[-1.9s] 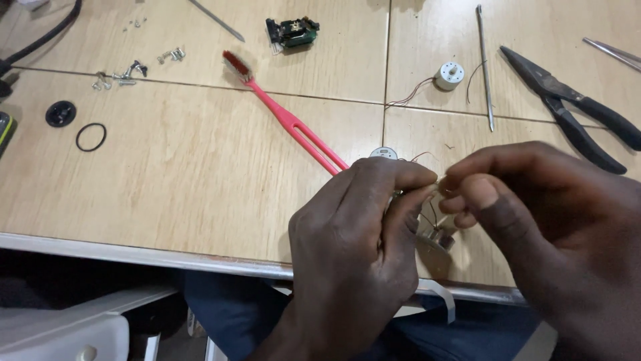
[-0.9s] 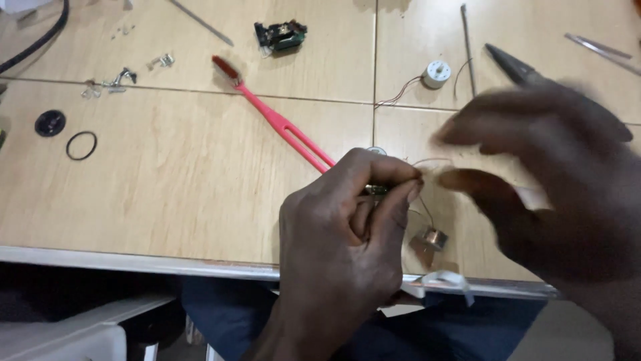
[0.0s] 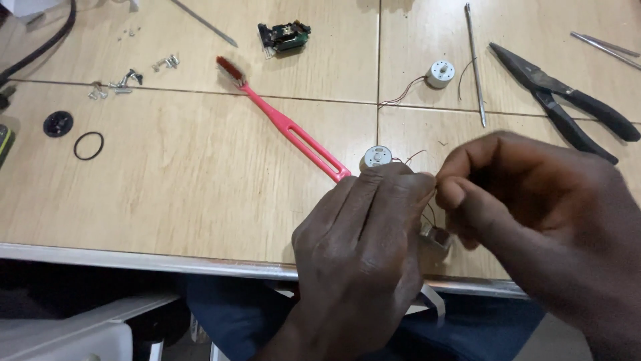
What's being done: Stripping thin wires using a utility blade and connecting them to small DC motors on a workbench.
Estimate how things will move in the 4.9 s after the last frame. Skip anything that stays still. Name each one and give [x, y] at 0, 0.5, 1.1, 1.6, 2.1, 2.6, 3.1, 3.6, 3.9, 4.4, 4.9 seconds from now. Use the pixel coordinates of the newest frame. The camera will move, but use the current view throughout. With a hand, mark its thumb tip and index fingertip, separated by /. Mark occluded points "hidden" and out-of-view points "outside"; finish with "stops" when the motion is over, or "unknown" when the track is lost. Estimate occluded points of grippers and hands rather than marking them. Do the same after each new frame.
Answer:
small circuit board with white ribbon cable: [427, 292] [420, 289] [426, 288] [422, 290] [410, 301] [423, 288] stops
left hand: [412, 191]/[431, 183] [407, 186]/[412, 188] [413, 193]/[424, 182] [408, 185]/[412, 188] [410, 186]/[413, 186] [412, 188]/[422, 189] [409, 189]/[414, 198] [409, 193]/[417, 199] [414, 191]/[413, 198] [415, 195]/[419, 194] [416, 192]/[415, 197]
right hand: [443, 183]/[443, 199] [493, 158]/[460, 185] [450, 181]/[444, 179] [458, 174]/[446, 224] [460, 181]/[432, 182] [437, 189]/[435, 208] [470, 173]/[455, 189] [439, 209]/[431, 206] [464, 183]/[451, 181] [462, 190]/[465, 168] [458, 178]/[439, 160]

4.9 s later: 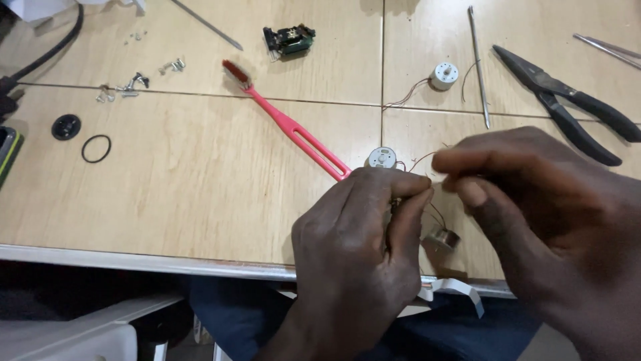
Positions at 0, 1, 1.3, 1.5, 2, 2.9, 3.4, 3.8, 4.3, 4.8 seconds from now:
small circuit board with white ribbon cable: [429, 288] [431, 288] [433, 288] [431, 289] [424, 296] [429, 291] [433, 294] [424, 311] [429, 295] [427, 296]
left hand: [421, 189]/[420, 195] [421, 190]/[424, 184] [421, 196]/[425, 191] [428, 196]/[428, 186] [433, 198]/[438, 194] [429, 196]/[436, 196] [440, 199]/[434, 194] [435, 198]/[435, 204] [430, 201]/[432, 205] [431, 203]/[431, 203]
right hand: [463, 176]/[444, 158] [442, 176]/[447, 183] [452, 178]/[448, 175] [457, 175]/[448, 174] [459, 175]/[444, 178] [481, 177]/[456, 170] [453, 190]/[454, 198] [463, 166]/[453, 195] [471, 179]/[444, 205] [452, 205]/[440, 201]

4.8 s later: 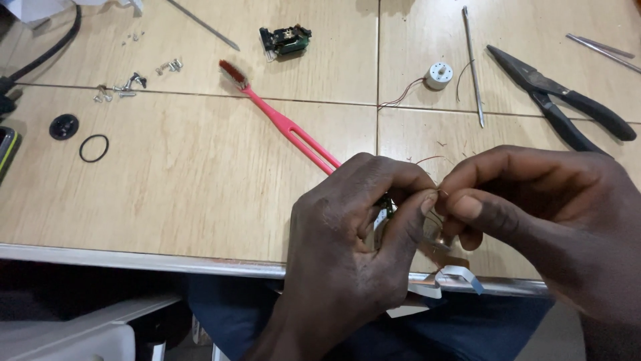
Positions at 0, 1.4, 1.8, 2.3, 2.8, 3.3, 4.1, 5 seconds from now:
small circuit board with white ribbon cable: [425, 289] [423, 291] [413, 303] [410, 308] [413, 307] [413, 302] stops
left hand: [429, 197]/[429, 197] [428, 200]/[432, 196] [427, 198]/[432, 203] [429, 205]/[436, 207] [431, 204]/[434, 216] [428, 198]/[432, 200] [427, 204]/[430, 205] [428, 205]/[429, 211]
right hand: [449, 201]/[438, 197] [449, 183]/[449, 190] [469, 172]/[456, 157] [451, 200]/[438, 188] [466, 189]/[453, 174] [456, 188]/[441, 185] [455, 202]/[445, 192] [473, 187]/[457, 201]

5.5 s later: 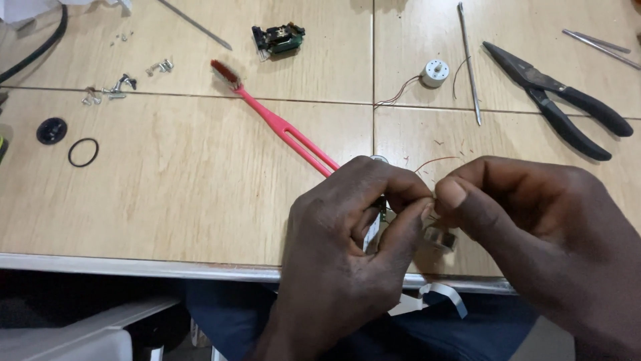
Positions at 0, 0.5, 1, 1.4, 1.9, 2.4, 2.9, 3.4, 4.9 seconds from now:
left hand: [423, 202]/[423, 205] [420, 202]/[418, 208] [429, 199]/[423, 204] [419, 202]/[422, 207] [421, 200]/[424, 206] [418, 199]/[422, 204] [421, 202]/[424, 204] [417, 202]/[419, 205] [436, 207]/[437, 212]
right hand: [437, 185]/[432, 227] [445, 205]/[447, 193] [438, 200]/[436, 196] [453, 197]/[446, 188] [443, 199]/[444, 189] [463, 183]/[453, 206] [438, 210]/[439, 195] [438, 203]/[442, 194] [447, 208]/[444, 205]

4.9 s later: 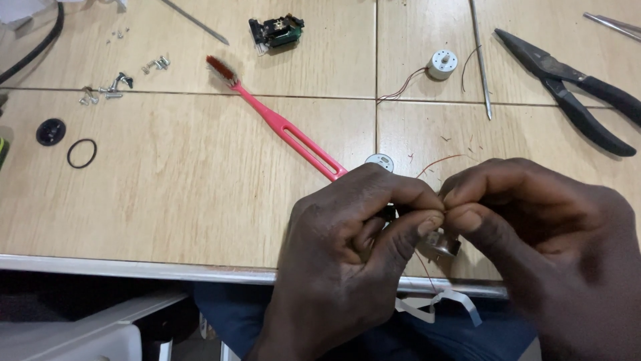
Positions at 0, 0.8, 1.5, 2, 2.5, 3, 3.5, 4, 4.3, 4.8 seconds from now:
small circuit board with white ribbon cable: [418, 306] [424, 308] [421, 309] [416, 309] [415, 309] [417, 312] [418, 313] [417, 315] [417, 312] [412, 319]
left hand: [439, 211]/[441, 215] [436, 212]/[434, 216] [431, 211]/[432, 212] [429, 210]/[428, 213] [430, 217]/[427, 217] [432, 213]/[429, 213] [429, 208]/[433, 212] stops
right hand: [453, 209]/[449, 205] [459, 203]/[453, 206] [455, 212]/[453, 204] [469, 203]/[445, 210] [452, 202]/[451, 211] [453, 205]/[445, 207] [464, 210]/[457, 191] [453, 209]/[445, 192] [459, 207]/[448, 200] [462, 193]/[459, 186]

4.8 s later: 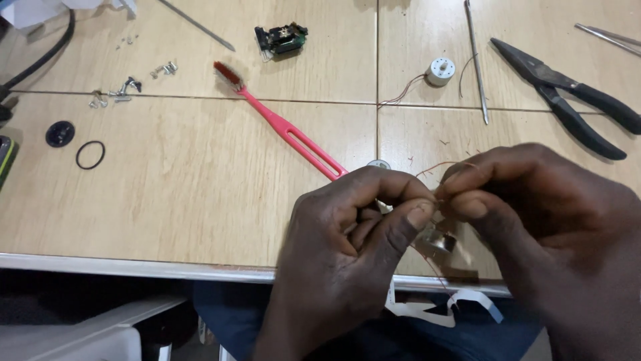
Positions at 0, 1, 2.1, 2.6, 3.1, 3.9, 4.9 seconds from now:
small circuit board with white ribbon cable: [411, 310] [400, 322] [405, 312] [399, 315] [393, 319] [391, 318] [384, 313]
right hand: [458, 191]/[455, 185] [456, 209]/[461, 192] [459, 204]/[447, 200] [456, 199]/[457, 191] [457, 201]/[449, 183] [444, 227]/[431, 195] [439, 207]/[434, 203]

